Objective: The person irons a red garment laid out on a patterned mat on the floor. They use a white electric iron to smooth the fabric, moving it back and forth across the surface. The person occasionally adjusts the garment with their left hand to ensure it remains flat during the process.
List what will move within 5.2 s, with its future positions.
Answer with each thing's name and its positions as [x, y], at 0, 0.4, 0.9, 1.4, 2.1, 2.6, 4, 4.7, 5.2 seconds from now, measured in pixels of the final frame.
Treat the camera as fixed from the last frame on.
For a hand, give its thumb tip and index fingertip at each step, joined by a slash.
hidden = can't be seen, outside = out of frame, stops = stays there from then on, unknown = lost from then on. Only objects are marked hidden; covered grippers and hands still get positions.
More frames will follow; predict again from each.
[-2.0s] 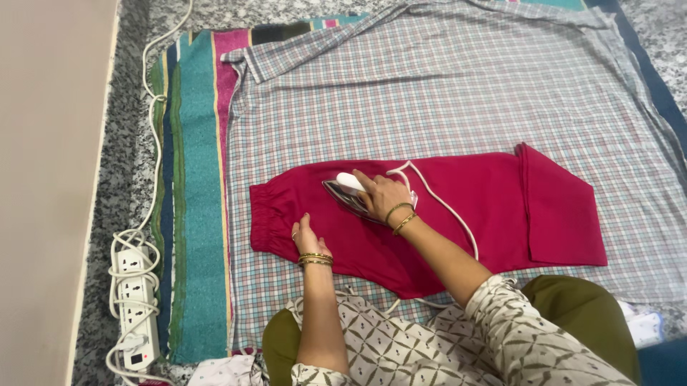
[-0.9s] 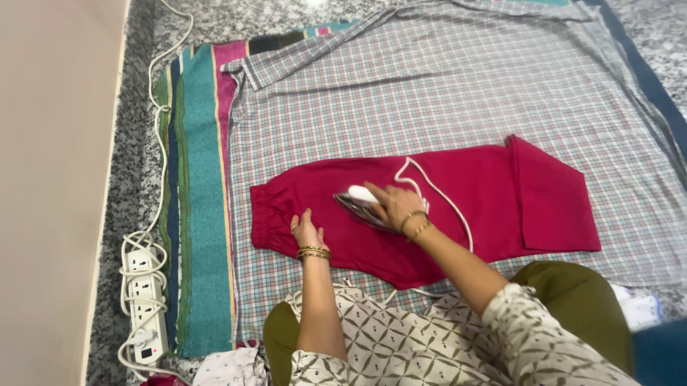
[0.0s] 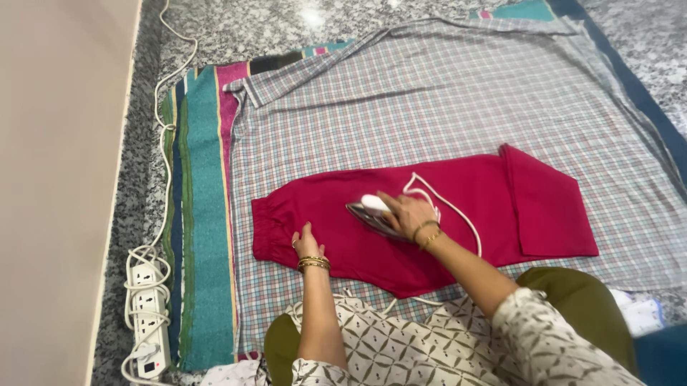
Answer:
white electric iron: [385, 217] [359, 177] [360, 176] [392, 216] [411, 231] [411, 229] [388, 206] [369, 188] [348, 173]
left hand: [308, 222]/[296, 231] [308, 221]/[295, 231] [307, 221]/[295, 231] [314, 221]/[300, 224] [312, 220]/[298, 223] [312, 219]/[297, 223] [308, 224]/[295, 229] [295, 224]/[282, 233] [294, 222]/[279, 228]
right hand: [383, 214]/[381, 192] [352, 173]/[351, 153] [352, 169]/[354, 150] [388, 210]/[392, 189] [409, 225]/[411, 203] [409, 224]/[411, 201] [385, 200]/[388, 180] [364, 182]/[365, 164] [343, 165]/[345, 145]

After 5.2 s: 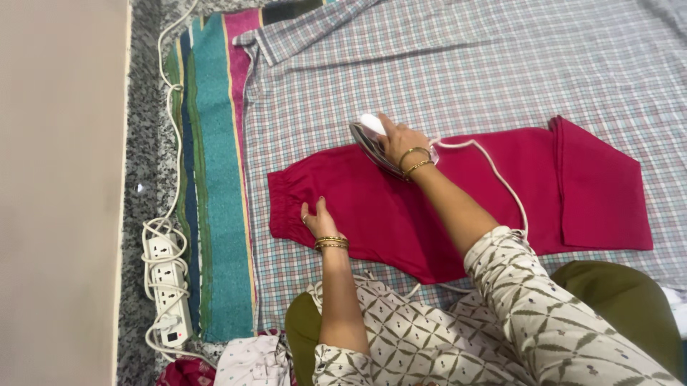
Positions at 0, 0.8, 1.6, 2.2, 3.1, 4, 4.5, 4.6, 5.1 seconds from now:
white electric iron: [383, 145] [378, 148] [328, 162] [323, 177] [345, 215] [432, 248] [424, 239] [430, 231] [429, 178]
left hand: [321, 198]/[305, 202] [320, 190]/[304, 195] [290, 199]/[275, 201] [285, 203]/[270, 204] [274, 213]/[263, 209] [304, 200]/[300, 204] [345, 198]/[320, 194] [362, 202]/[336, 191] [399, 216]/[376, 192]
right hand: [378, 136]/[380, 112] [377, 141]/[377, 119] [325, 161]/[325, 135] [317, 179]/[315, 152] [336, 220]/[326, 195] [433, 256]/[424, 229] [424, 239]/[422, 213] [428, 230]/[428, 205] [424, 173]/[429, 150]

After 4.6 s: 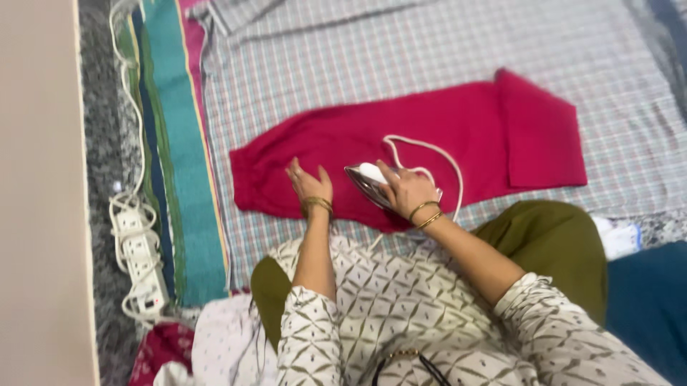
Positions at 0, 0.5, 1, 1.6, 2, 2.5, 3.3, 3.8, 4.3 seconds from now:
white electric iron: [383, 187] [380, 136] [386, 112] [419, 117] [432, 100] [458, 116] [476, 143] [460, 180] [399, 200]
left hand: [320, 168]/[294, 160] [357, 178]/[333, 157] [367, 176]/[345, 152] [371, 172]/[349, 147] [373, 173]/[351, 148] [373, 173]/[352, 148] [383, 206]/[365, 162] [381, 190]/[350, 152] [298, 178]/[281, 172]
right hand: [381, 186]/[379, 162] [375, 131]/[378, 108] [385, 107]/[389, 83] [419, 111]/[426, 87] [432, 95]/[441, 74] [460, 111]/[472, 90] [479, 138]/[475, 120] [459, 183]/[455, 166] [393, 202]/[389, 180]

